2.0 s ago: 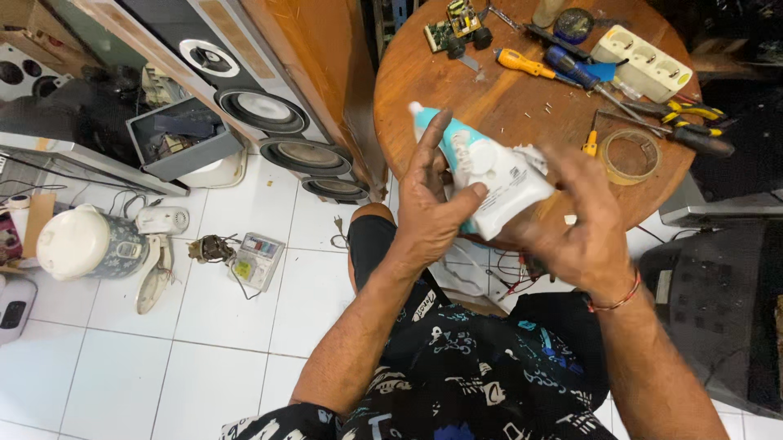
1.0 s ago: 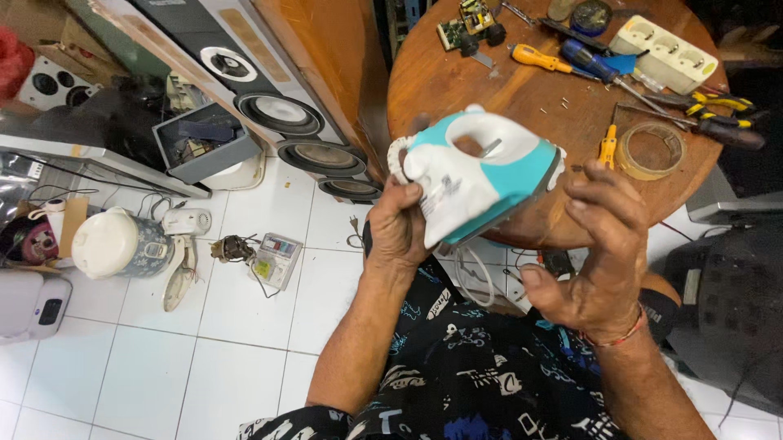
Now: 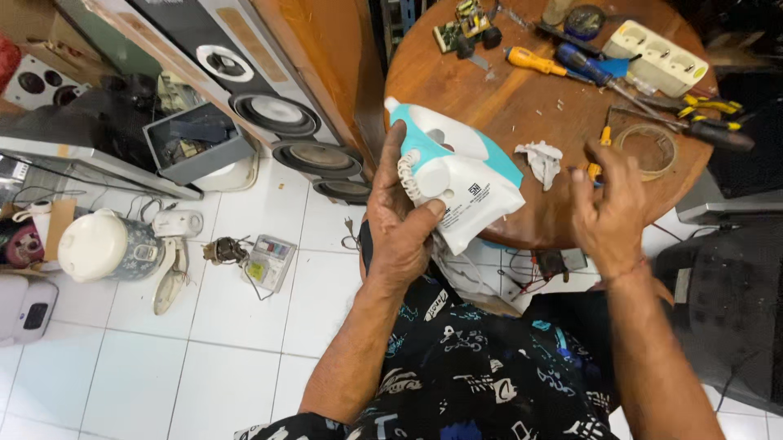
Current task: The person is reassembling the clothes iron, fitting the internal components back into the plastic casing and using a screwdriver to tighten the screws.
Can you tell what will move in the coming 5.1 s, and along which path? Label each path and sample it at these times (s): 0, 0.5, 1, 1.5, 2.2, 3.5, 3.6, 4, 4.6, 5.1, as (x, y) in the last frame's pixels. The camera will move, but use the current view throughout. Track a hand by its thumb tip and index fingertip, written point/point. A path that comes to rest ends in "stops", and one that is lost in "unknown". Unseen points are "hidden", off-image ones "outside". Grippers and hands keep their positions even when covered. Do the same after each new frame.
white and turquoise clothes iron: (455, 177) (444, 185) (410, 194) (381, 189) (393, 177) (495, 174) (505, 175) (505, 178) (496, 194) (503, 191)
small silver screw: (540, 111) (540, 111) (540, 111) (540, 111) hidden hidden (604, 162) (557, 187) (506, 190) hidden
left hand: (444, 208)/(400, 130) (428, 209)/(387, 137) (387, 208)/(364, 148) (360, 210)/(327, 158) (372, 198)/(339, 151) (481, 183)/(441, 126) (489, 183)/(454, 126) (500, 189)/(468, 129) (505, 207)/(473, 145) (483, 203)/(458, 143)
right hand: (577, 179)/(583, 153) (531, 181)/(533, 154) (611, 137)/(607, 124) (583, 103)/(575, 94) (540, 118)/(537, 119) (598, 168)/(606, 162) (609, 174)/(613, 171) (565, 201)/(563, 192) (521, 208)/(512, 192) (593, 185)/(594, 163)

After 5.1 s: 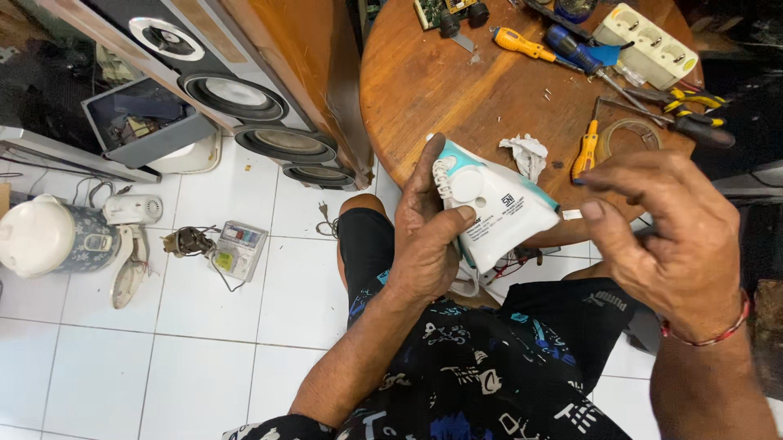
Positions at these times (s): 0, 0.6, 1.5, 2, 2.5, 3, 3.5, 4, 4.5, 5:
white and turquoise clothes iron: (492, 200) (499, 207) (447, 188) (462, 192) (465, 196) (467, 209) (477, 217) (477, 218) stops
orange screwdriver with blue end cap: (586, 147) (586, 147) (585, 148) (578, 215) (567, 224) (602, 267) (557, 273) (538, 274) (553, 284) (566, 304)
left hand: (471, 215)/(443, 144) (475, 219)/(449, 151) (425, 199)/(395, 144) (445, 206)/(405, 151) (444, 215)/(406, 153) (450, 222)/(419, 153) (459, 231)/(428, 160) (469, 236)/(434, 163) (477, 240)/(439, 165) (480, 246)/(442, 170)
right hand: (592, 204)/(594, 178) (614, 265)/(592, 180) (590, 183)/(604, 167) (606, 256)/(605, 229) (602, 263)/(607, 236) (639, 308)/(700, 261) (576, 315)/(606, 261) (557, 323)/(562, 275) (572, 333)/(586, 287) (582, 343)/(602, 301)

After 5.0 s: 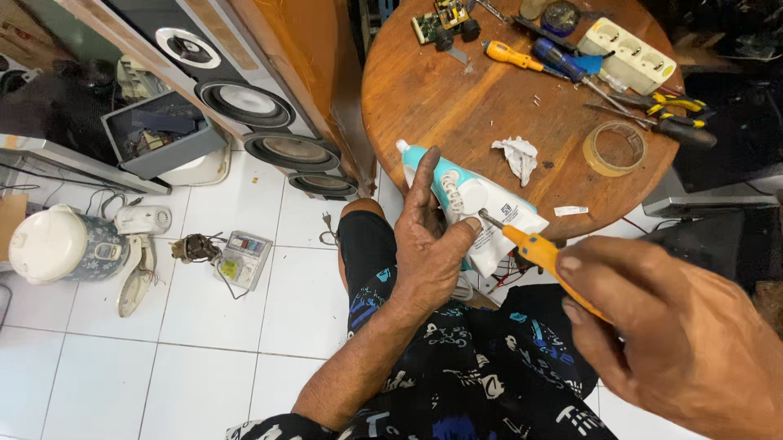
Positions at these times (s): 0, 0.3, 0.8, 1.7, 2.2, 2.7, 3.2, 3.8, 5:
orange screwdriver with blue end cap: (544, 257) (544, 257) (565, 266) (551, 273) (547, 269) (552, 273) (559, 267) (551, 274) (566, 276)
right hand: (565, 303)/(578, 258) (568, 312)/(579, 274) (563, 318)/(597, 277) (556, 314)/(569, 271) (558, 314)/(573, 264) (563, 322)/(579, 258) (564, 312)/(593, 256) (570, 323)/(582, 269) (565, 317)/(605, 269)

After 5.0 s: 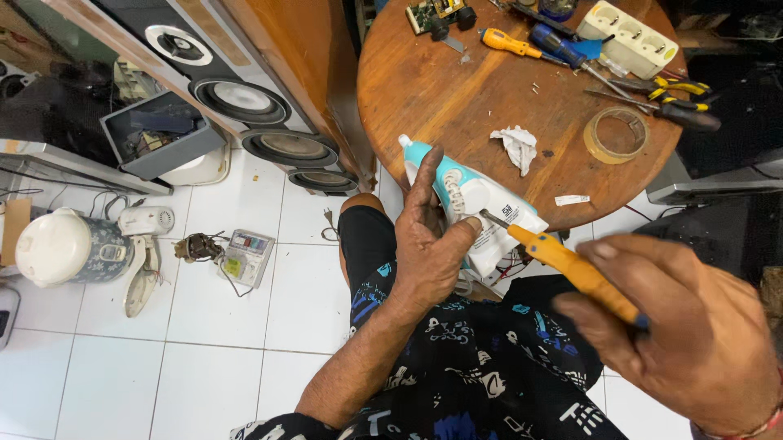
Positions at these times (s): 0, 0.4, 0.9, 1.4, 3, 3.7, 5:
orange screwdriver with blue end cap: (565, 264) (581, 266) (586, 274) (523, 233) (560, 266) (625, 328) (545, 260)
left hand: (473, 224)/(442, 153) (463, 222)/(432, 155) (457, 227)/(434, 160) (451, 223)/(423, 159) (444, 221)/(414, 168) (445, 224)/(414, 168) (449, 231)/(411, 172)
right hand: (564, 305)/(605, 256) (602, 310)/(634, 271) (572, 311)/(647, 282) (551, 297)/(565, 274) (583, 306)/(606, 276) (572, 314)/(587, 284) (569, 308)/(589, 277)

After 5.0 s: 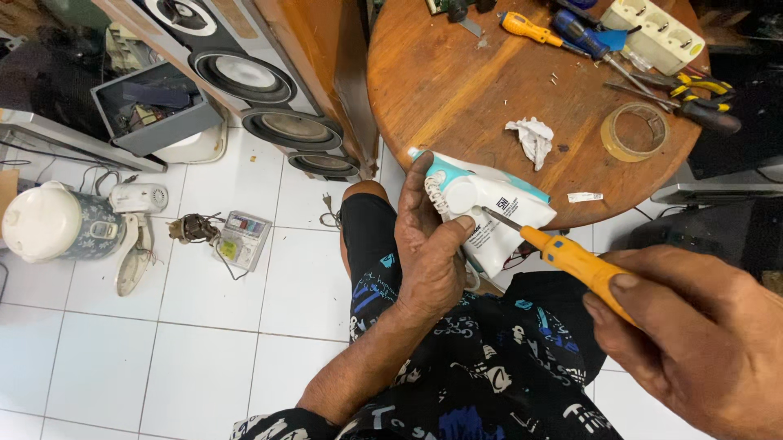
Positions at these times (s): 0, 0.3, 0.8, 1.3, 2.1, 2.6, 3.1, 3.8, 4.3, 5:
orange screwdriver with blue end cap: (573, 263) (544, 254) (541, 251) (546, 253) (546, 251) (548, 246) (552, 255) (554, 250) (555, 253) (563, 256)
left hand: (468, 227)/(429, 163) (472, 229)/(432, 163) (476, 229)/(437, 163) (482, 229)/(444, 162) (482, 226)/(444, 162) (483, 226)/(445, 161) (483, 227)/(447, 161) (487, 227)/(451, 162) (489, 230)/(455, 162) (493, 228)/(460, 160)
right hand: (597, 314)/(620, 283) (569, 307)/(576, 279) (589, 313)/(569, 261) (566, 312)/(573, 269) (563, 308)/(569, 265) (578, 308)/(572, 265) (567, 311)/(581, 269) (569, 309)/(589, 266) (583, 311)/(584, 270) (591, 313)/(583, 274)

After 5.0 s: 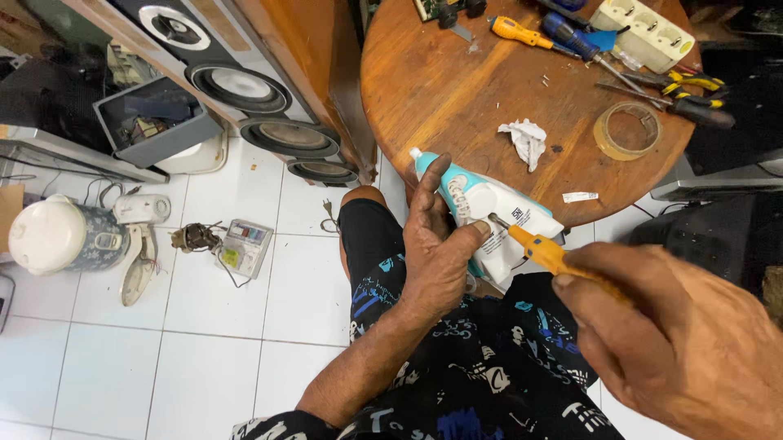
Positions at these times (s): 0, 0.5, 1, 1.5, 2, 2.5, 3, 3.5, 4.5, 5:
white and turquoise clothes iron: (487, 210) (490, 212) (493, 213) (494, 212) (496, 212) (499, 213) (498, 214) (501, 213) (465, 191) (449, 185)
orange screwdriver with blue end cap: (551, 257) (555, 257) (556, 254) (553, 266) (565, 257) (569, 263) (575, 267) (581, 269) (581, 275) (571, 283)
left hand: (484, 231)/(450, 165) (487, 234)/(455, 167) (492, 235)/(460, 167) (493, 237)/(461, 169) (495, 237)/(467, 169) (499, 235)/(471, 167) (505, 239)/(479, 168) (505, 242)/(484, 172) (500, 244)/(482, 170) (516, 259)/(504, 186)
right hand: (580, 313)/(569, 274) (594, 309)/(580, 273) (580, 315)/(584, 268) (585, 337)/(572, 287) (592, 311)/(599, 274) (606, 324)/(606, 279) (591, 314)/(607, 271) (593, 326)/(617, 278) (595, 310)/(597, 268) (576, 309)/(577, 272)

